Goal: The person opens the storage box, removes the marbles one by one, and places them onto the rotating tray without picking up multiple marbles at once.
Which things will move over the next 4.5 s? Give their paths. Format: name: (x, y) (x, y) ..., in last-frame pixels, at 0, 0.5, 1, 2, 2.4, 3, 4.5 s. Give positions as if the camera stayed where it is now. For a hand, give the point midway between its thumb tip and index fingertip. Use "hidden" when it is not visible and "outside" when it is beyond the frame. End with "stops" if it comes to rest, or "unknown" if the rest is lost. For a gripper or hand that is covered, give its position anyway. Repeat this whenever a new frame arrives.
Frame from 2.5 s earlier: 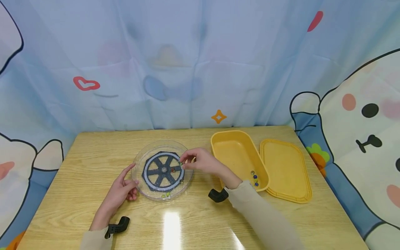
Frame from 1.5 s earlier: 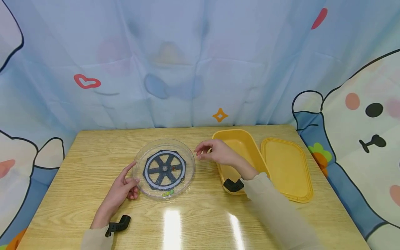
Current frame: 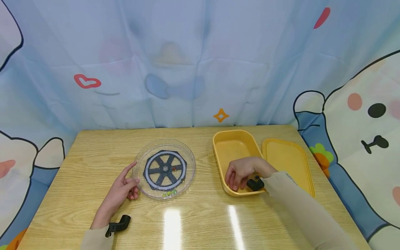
clear glass marble: hidden hidden (229, 187) (225, 175) (215, 167) (184, 162) (177, 184)
right hand: (241, 185) (239, 186) (242, 187) (236, 173) (225, 165) (195, 162) (245, 165)

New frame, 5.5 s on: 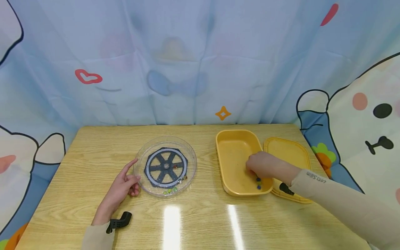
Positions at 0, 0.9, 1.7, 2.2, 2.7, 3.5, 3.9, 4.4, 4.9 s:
clear greenish glass marble: hidden (236, 164) (194, 163) (182, 165) (181, 168) hidden hidden hidden hidden
right hand: (266, 171) (245, 163) (205, 161) (193, 163) (194, 166) (231, 155) (251, 170) (259, 178) (268, 178)

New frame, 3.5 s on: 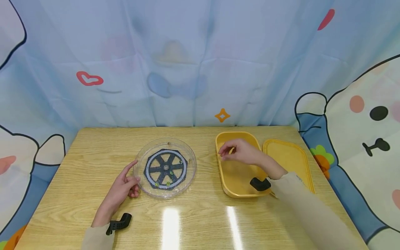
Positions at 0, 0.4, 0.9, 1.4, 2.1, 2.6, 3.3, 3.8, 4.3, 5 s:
yellow-green glass marble: hidden hidden hidden hidden hidden hidden (241, 175) (215, 162) (186, 159) (179, 166)
right hand: (231, 156) (250, 171) (259, 179) (267, 180) (267, 179) (267, 182) (251, 175) (224, 162) (198, 159) (192, 162)

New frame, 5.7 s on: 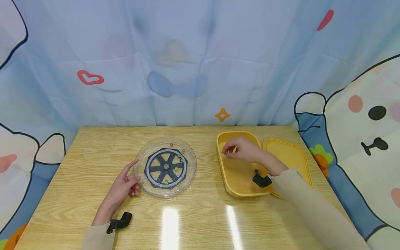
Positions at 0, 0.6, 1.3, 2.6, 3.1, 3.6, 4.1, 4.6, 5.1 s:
blue glass marble: (257, 171) hidden hidden (227, 166) (197, 163) (177, 165) (174, 174) (172, 182) (172, 182)
right hand: (234, 155) (257, 167) (265, 172) (237, 167) (208, 163) (187, 165) (191, 161) (228, 156) (256, 168)

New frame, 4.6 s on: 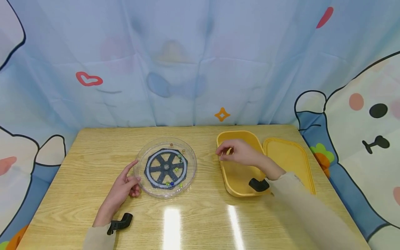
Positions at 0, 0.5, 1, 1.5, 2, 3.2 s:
blue glass marble: (261, 184) (261, 184) (261, 184) (253, 181) (246, 179) (197, 159)
right hand: (228, 156) (256, 168) (265, 177) (267, 179) (257, 177) (208, 159)

